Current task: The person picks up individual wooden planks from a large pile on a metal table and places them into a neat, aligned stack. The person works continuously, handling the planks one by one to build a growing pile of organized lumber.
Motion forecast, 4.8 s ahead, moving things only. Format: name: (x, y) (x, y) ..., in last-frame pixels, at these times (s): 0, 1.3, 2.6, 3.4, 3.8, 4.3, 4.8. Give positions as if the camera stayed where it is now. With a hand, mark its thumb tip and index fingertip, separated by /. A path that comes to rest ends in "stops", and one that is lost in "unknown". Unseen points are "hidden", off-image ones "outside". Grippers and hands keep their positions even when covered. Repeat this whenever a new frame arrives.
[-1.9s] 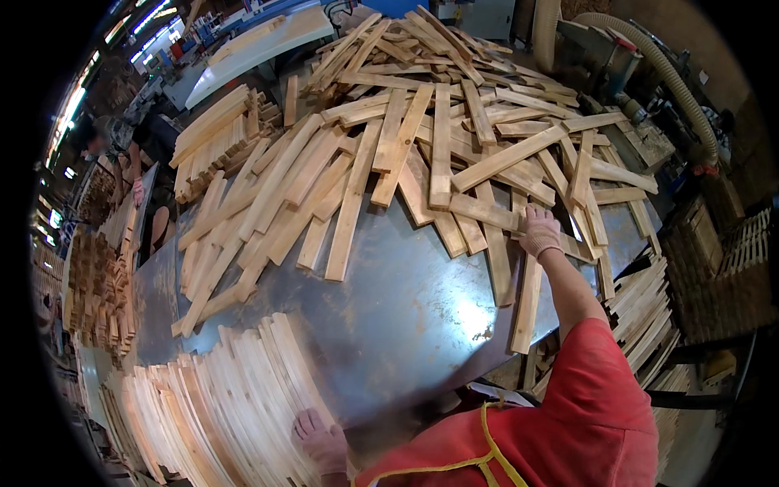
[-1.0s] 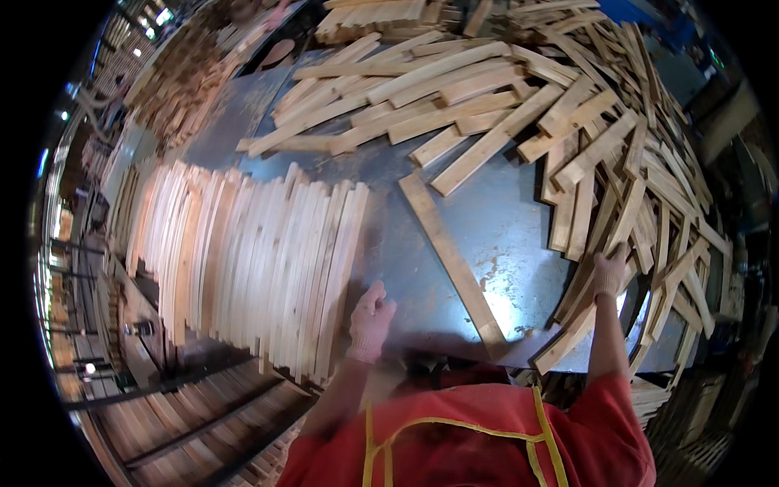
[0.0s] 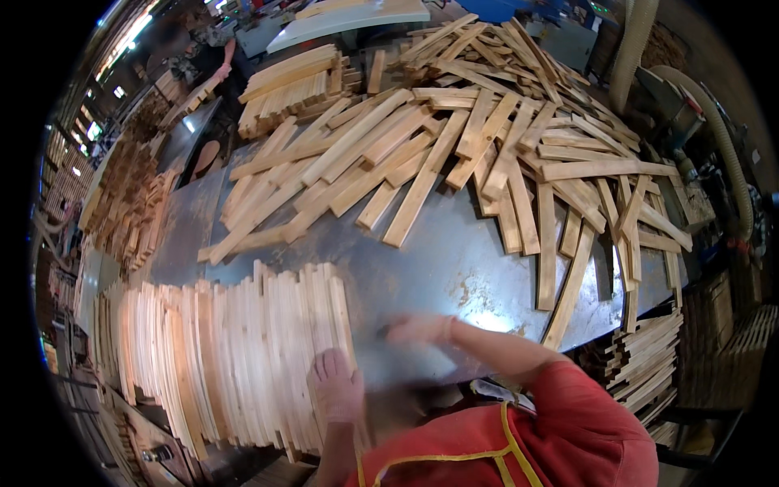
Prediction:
long pale wooden plank: (426, 178) (393, 283) (368, 344) hidden hidden hidden hidden
pair of wooden planks: (536, 225) (495, 287) (378, 344) hidden hidden hidden hidden
yellowish wooden plank: (483, 139) (483, 139) (515, 246) (372, 332) (369, 332) hidden hidden
wide tan wooden plank: hidden (474, 160) (474, 160) (474, 160) (432, 242) (417, 249) (391, 314)
brownish wooden plank: hidden (547, 237) (547, 237) (486, 262) (463, 325) (452, 334) (376, 334)
left hand: (357, 372)/(337, 350) (408, 385)/(407, 372) (494, 333)/(480, 313) (382, 354)/(359, 335) (410, 340)/(384, 314) (418, 336)/(392, 310) (424, 388)/(391, 367)
right hand: (391, 339)/(387, 324) (505, 314)/(503, 297) (525, 305)/(522, 298) (484, 268)/(483, 236) (475, 363)/(472, 329) (455, 354)/(451, 321) (417, 304)/(404, 283)

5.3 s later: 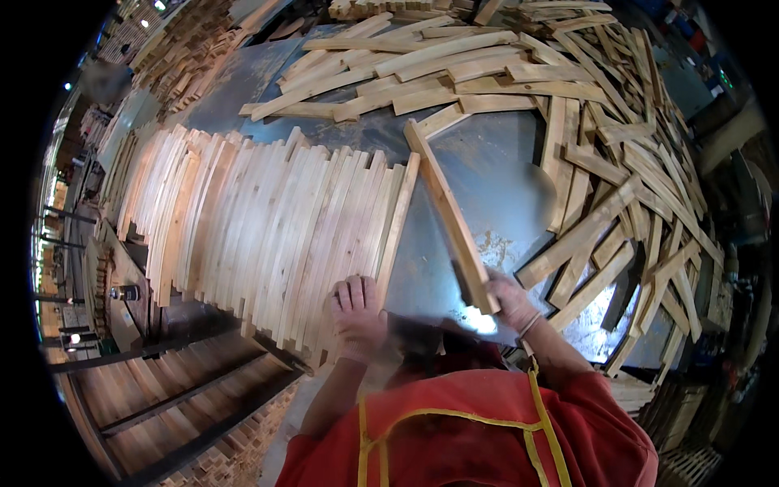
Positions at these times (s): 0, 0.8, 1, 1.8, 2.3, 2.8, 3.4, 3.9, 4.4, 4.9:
golden wooden plank: (452, 217) (403, 248) (396, 251) hidden hidden hidden hidden hidden hidden hidden
knotty wooden plank: (581, 233) (590, 240) (550, 267) (409, 247) hidden hidden hidden hidden hidden hidden
bundle of pale planks: hidden hidden hidden (381, 243) (392, 263) (416, 260) (347, 40) (267, 236) (229, 234) (207, 236)
tan wooden plank: hidden hidden hidden hidden hidden hidden hidden (444, 185) (444, 185) (468, 188)
left hand: (384, 313)/(367, 278) (409, 305)/(401, 268) (461, 323)/(452, 278) (391, 323)/(379, 303) (357, 353)/(359, 343) (396, 271)/(366, 260) (313, 154)/(248, 116) (252, 249)/(252, 226) (230, 246)/(219, 228) (206, 303)/(193, 306)
right hand: (484, 287)/(474, 266) (535, 275)/(531, 264) (515, 256)/(509, 238) (585, 208)/(588, 182) (443, 268)/(456, 239) (440, 253)/(451, 239) (395, 122)/(406, 84) (323, 240)/(311, 215) (247, 249)/(268, 236) (473, 203)/(502, 180)

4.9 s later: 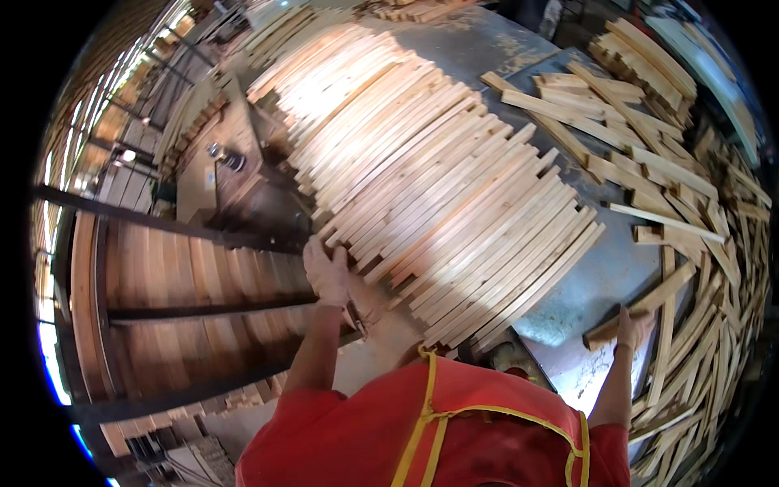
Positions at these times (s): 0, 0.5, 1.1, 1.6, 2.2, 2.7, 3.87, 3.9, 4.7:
tan wooden plank: (643, 306) (547, 288) (549, 283) (557, 278) (561, 275) hidden hidden hidden hidden
orange-tinted wooden plank: (396, 168) (397, 166) (424, 148) (426, 161) (415, 185) (415, 185) hidden hidden hidden
golden wooden plank: (663, 323) (663, 323) (663, 323) (663, 323) (629, 352) (594, 335) (562, 288) (562, 288) hidden
pair of light wooden planks: hidden hidden (647, 426) (647, 426) (647, 426) (640, 390) (578, 303) (579, 303) hidden
pair of brownish planks: hidden hidden hidden (690, 315) (690, 315) (690, 315) (690, 315) (690, 315) (580, 341)
left hand: (347, 244)/(324, 235) (334, 231)/(349, 234) (381, 149)/(391, 159) (374, 229)/(370, 203) (521, 354)/(532, 313) (551, 354)/(559, 325) (512, 350)/(523, 313) (510, 349)/(521, 313) (491, 356)/(494, 336)
right hand: (627, 309)/(654, 307) (529, 313)/(541, 290) (524, 308)/(541, 287) (524, 303)/(540, 285) (600, 381)/(616, 372) (611, 428)/(633, 431) (580, 305)/(577, 297) (606, 304)/(605, 301) (554, 372)/(566, 346)

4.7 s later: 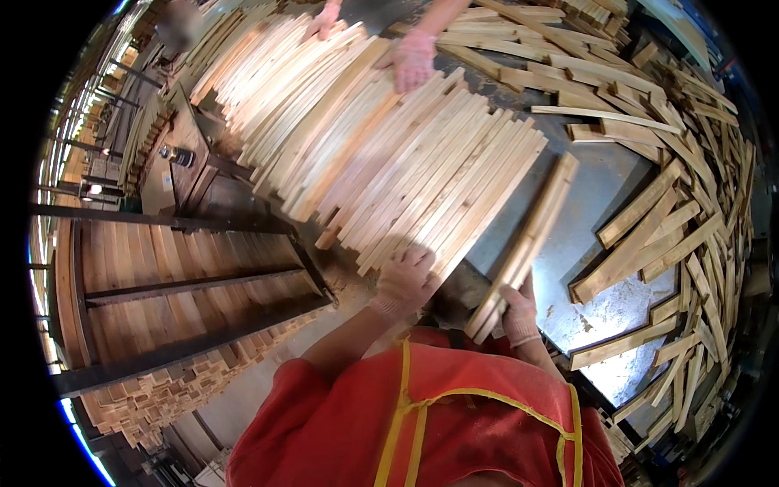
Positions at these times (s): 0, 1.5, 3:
pair of brownish planks: (526, 246) (492, 221) (492, 221)
brown wooden plank: (640, 203) (640, 203) (509, 241)
left hand: (430, 277)/(429, 255) (385, 226)/(374, 207) (289, 135)/(287, 129)
right hand: (505, 286)/(517, 259) (524, 227)/(533, 203) (483, 269)/(497, 259)

